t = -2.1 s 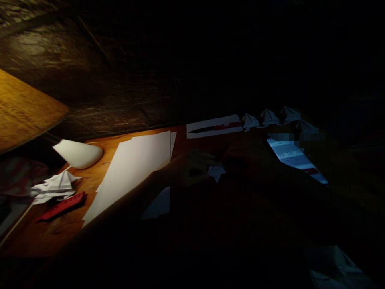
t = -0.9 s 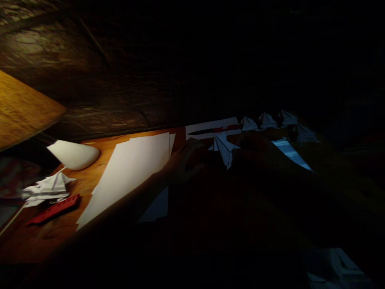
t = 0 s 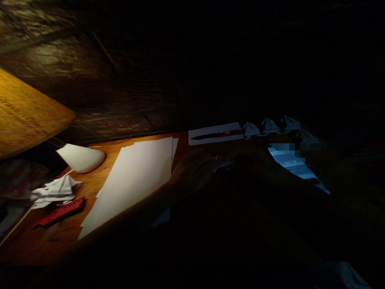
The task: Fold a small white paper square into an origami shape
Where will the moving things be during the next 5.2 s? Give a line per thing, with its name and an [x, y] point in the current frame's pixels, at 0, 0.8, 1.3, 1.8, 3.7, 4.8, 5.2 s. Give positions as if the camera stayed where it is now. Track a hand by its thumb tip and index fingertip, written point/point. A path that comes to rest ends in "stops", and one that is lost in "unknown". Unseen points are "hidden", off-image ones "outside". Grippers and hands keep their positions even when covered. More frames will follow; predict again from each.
left hand: [212, 169]/[220, 166] [209, 171]/[219, 165] [213, 178]/[220, 172] [214, 176]/[217, 174] [215, 184]/[217, 185] stops
right hand: [228, 169]/[224, 162] [226, 174]/[220, 166] [228, 176]/[218, 169] [225, 181]/[217, 172] [227, 184]/[224, 173] [226, 181]/[223, 170] [226, 178]/[224, 168]

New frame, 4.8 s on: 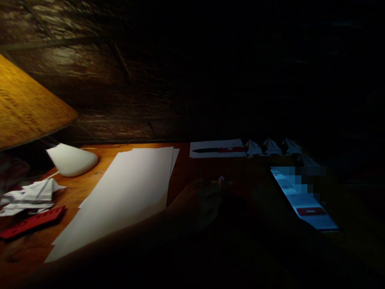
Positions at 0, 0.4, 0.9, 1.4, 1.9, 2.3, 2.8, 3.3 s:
left hand: [219, 203]/[221, 203] [216, 203]/[219, 205] [218, 198]/[226, 194] [220, 198]/[220, 203] [219, 199]/[220, 204] [219, 199]/[222, 203] [218, 200]/[219, 202] [219, 199]/[218, 200]
right hand: [228, 202]/[225, 189] [228, 199]/[226, 186] [227, 202]/[225, 190] [229, 196]/[226, 193] [230, 197]/[222, 191] [232, 199]/[221, 194] [228, 200]/[226, 191] [232, 196]/[226, 196]

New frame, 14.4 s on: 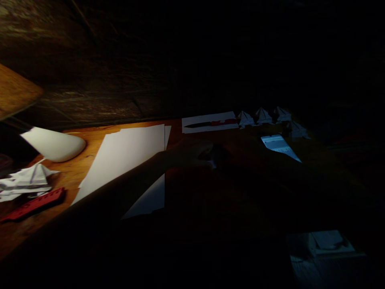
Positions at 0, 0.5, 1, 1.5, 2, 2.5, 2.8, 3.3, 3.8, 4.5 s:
small white origami paper: [212, 163] [211, 163] [210, 164] [211, 153] [218, 156] [218, 159] [219, 160] [217, 160] [218, 162] [220, 165]
left hand: [211, 168]/[204, 156] [211, 168]/[213, 162] [212, 174]/[213, 159] [212, 155]/[212, 155] [219, 153]/[215, 155] [217, 154]/[213, 159] [218, 153]/[213, 158] [218, 152]/[211, 157] [219, 155]/[212, 160] [222, 156]/[214, 163]
right hand: [222, 163]/[222, 153] [223, 164]/[216, 158] [222, 169]/[216, 166] [223, 154]/[216, 150] [221, 150]/[225, 153] [219, 153]/[223, 155] [219, 150]/[224, 153] [242, 123]/[241, 139] [269, 106]/[260, 132] [223, 154]/[224, 158]

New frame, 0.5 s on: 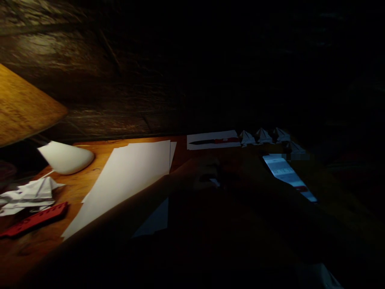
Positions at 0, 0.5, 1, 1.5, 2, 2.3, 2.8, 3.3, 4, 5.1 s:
small white origami paper: [215, 181] [214, 181] [216, 170] [222, 174] [223, 178] [223, 178] [221, 178] [223, 180] [224, 184] [226, 169]
left hand: [215, 186]/[217, 180] [216, 193]/[217, 177] [217, 173]/[216, 173] [224, 172]/[219, 173] [222, 173]/[218, 177] [223, 172]/[217, 176] [222, 171]/[215, 175] [224, 173]/[216, 177] [227, 175]/[218, 181] [227, 178]/[225, 168]
right hand: [227, 182]/[220, 175] [226, 187]/[220, 184] [227, 173]/[220, 168] [225, 169]/[229, 171] [223, 172]/[227, 173] [224, 169]/[228, 171] [245, 145]/[244, 159] [269, 130]/[262, 151] [227, 172]/[228, 176] [229, 166]/[230, 168]

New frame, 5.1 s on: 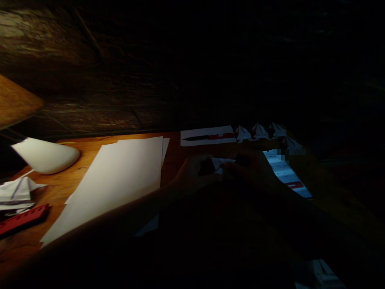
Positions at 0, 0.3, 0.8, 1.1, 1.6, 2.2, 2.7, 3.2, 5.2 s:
small white origami paper: [221, 166] [220, 167] [213, 167] [214, 168] [219, 167] [218, 168] [214, 172] [214, 171] [219, 166]
left hand: [222, 176]/[220, 165] [218, 171]/[215, 166] [216, 171]/[213, 166] [220, 172]/[214, 168] [218, 169]/[216, 161] [218, 169]/[218, 164] [217, 166]/[213, 171] stops
right hand: [224, 163]/[225, 165] [223, 164]/[227, 169] [221, 172]/[223, 173] [222, 172]/[223, 171] [221, 168]/[222, 168] [224, 167]/[224, 169] [220, 170]/[222, 161] [221, 166]/[222, 165] [224, 168]/[230, 151]

